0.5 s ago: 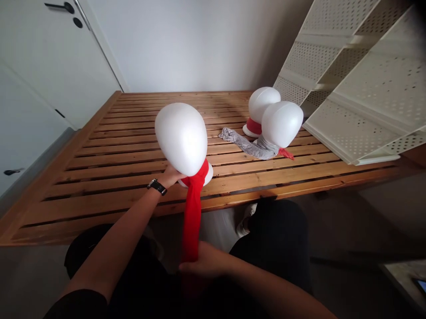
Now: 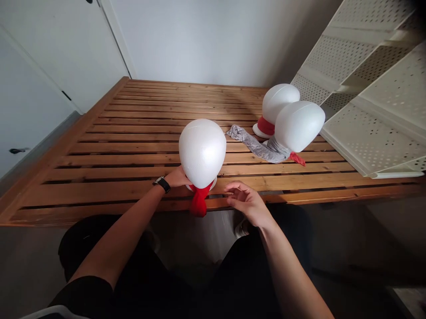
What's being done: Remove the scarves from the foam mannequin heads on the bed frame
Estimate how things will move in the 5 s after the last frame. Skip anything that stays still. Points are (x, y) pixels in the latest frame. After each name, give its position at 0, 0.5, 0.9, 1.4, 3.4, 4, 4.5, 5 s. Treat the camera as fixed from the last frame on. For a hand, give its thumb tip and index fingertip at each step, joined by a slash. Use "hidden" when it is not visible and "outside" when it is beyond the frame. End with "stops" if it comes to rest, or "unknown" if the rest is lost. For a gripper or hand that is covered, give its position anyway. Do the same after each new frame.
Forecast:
bright red scarf: (199, 197) (201, 198) (201, 198) (201, 198) (197, 199) (199, 203) (194, 208) (195, 203)
left hand: (201, 186)/(203, 168) (189, 188)/(185, 166) (190, 186)/(188, 171) (189, 188)/(188, 171) (197, 195)/(198, 194) (208, 193)/(209, 195) (204, 190)/(205, 202) (199, 189)/(198, 191)
right hand: (227, 200)/(227, 188) (240, 197)/(245, 186) (246, 198)/(251, 181) (243, 197)/(251, 180) unknown

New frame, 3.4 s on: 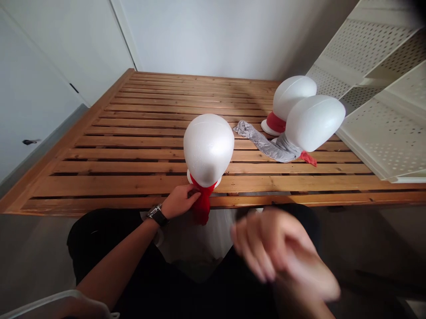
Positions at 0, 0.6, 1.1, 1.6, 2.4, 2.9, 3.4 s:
white foam mannequin head: (208, 150) (208, 150) (208, 150) (208, 158) (214, 157) (212, 158) (225, 157)
bright red scarf: (202, 200) (204, 204) (199, 210) (200, 204) (193, 209) (192, 210) (194, 199)
left hand: (201, 193)/(202, 193) (213, 192)/(213, 194) (209, 189)/(209, 201) (203, 187)/(202, 189) (209, 193)/(210, 199) (200, 193)/(203, 192) (199, 189)/(200, 193)

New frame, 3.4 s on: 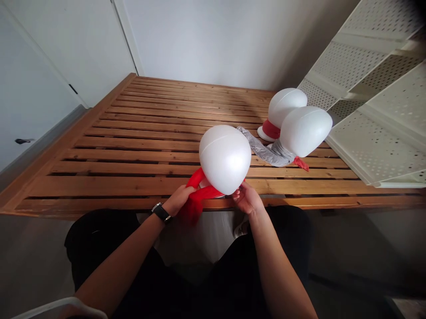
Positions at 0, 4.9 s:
white foam mannequin head: (225, 159) (147, 99)
bright red scarf: (198, 197) (212, 129)
left hand: (199, 190)/(200, 194) (159, 123)/(149, 119)
right hand: (237, 176)/(240, 183) (223, 193)/(218, 186)

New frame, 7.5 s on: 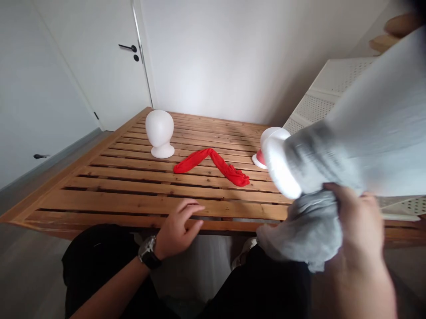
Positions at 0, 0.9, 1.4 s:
white foam mannequin head: (373, 133) (217, 182) (216, 181)
gray patterned scarf: (313, 204) (202, 225) (203, 230)
left hand: (198, 221)/(204, 209) (202, 208)/(200, 204) (209, 205)/(208, 216)
right hand: (308, 189)/(310, 193) (202, 213)/(202, 208) (207, 208)/(208, 218)

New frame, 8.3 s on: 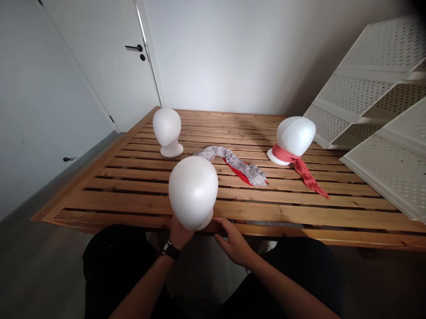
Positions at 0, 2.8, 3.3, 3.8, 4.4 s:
white foam mannequin head: (193, 192) (151, 148) stops
white foam mannequin head: (295, 136) (377, 91) (291, 139) (219, 179) (225, 181)
coral red scarf: (297, 163) (348, 143) (269, 193) (217, 226) (215, 224)
left hand: (196, 216)/(185, 199) (177, 203)/(178, 203) (185, 213)/(183, 213) (212, 218)/(216, 213) (217, 215)/(215, 211)
right hand: (218, 235)/(213, 219) (350, 145)/(348, 141) unknown

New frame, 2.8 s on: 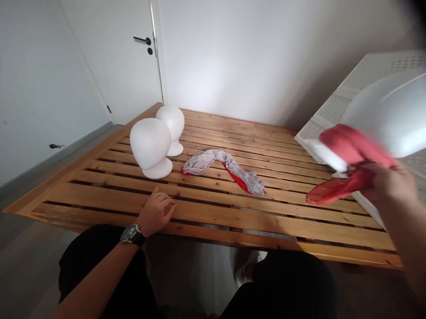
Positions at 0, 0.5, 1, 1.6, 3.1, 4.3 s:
white foam mannequin head: (386, 115) (301, 152) (224, 185) (231, 189) stops
coral red scarf: (355, 162) (272, 204) (214, 233) (212, 231) (209, 231) (232, 157)
left hand: (174, 206)/(175, 206) (182, 217)/(179, 216) (211, 225)/(215, 220) (216, 222)/(213, 217) (208, 213)/(215, 217) (196, 159)/(197, 157)

